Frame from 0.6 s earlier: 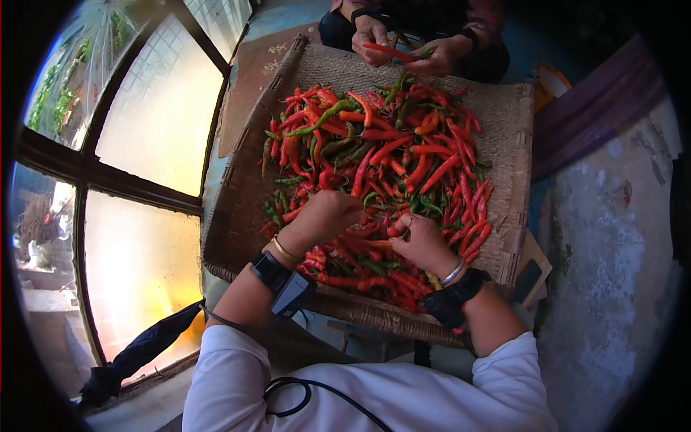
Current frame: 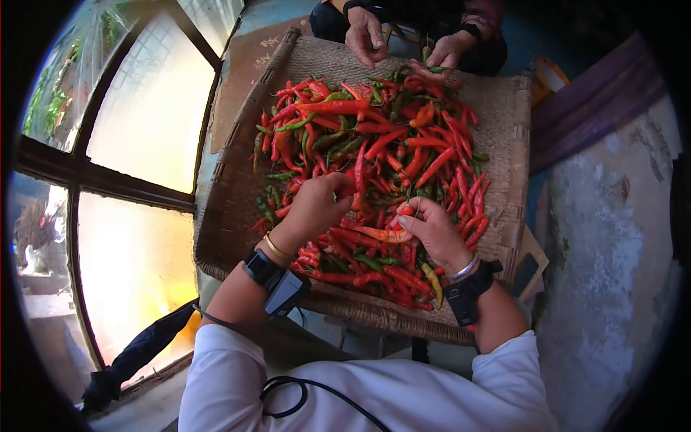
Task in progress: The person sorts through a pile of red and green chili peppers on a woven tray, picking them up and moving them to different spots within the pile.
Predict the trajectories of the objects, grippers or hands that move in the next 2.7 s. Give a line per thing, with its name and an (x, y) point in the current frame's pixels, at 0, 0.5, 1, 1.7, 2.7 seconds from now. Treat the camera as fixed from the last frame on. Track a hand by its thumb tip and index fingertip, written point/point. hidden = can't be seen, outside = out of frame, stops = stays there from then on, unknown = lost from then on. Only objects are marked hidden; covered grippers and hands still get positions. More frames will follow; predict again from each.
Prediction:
long red chili pepper: (360, 176) (336, 163) stops
orange chili pepper: (383, 234) (397, 249) (425, 251) (451, 193) (451, 193)
bright red chili pepper: (401, 218) (396, 229) (376, 205) (352, 194) (352, 194)
small red chili pepper: hidden hidden (376, 240) (391, 243) (387, 236)
left hand: (350, 199)/(350, 182) (357, 222)/(360, 208) (370, 233)/(361, 240) (370, 251)/(366, 240) (385, 257)/(375, 245)
right hand: (400, 220)/(399, 214) (410, 220)/(401, 210) (416, 206)/(406, 207) (401, 218)/(395, 225) (390, 238)/(386, 225)

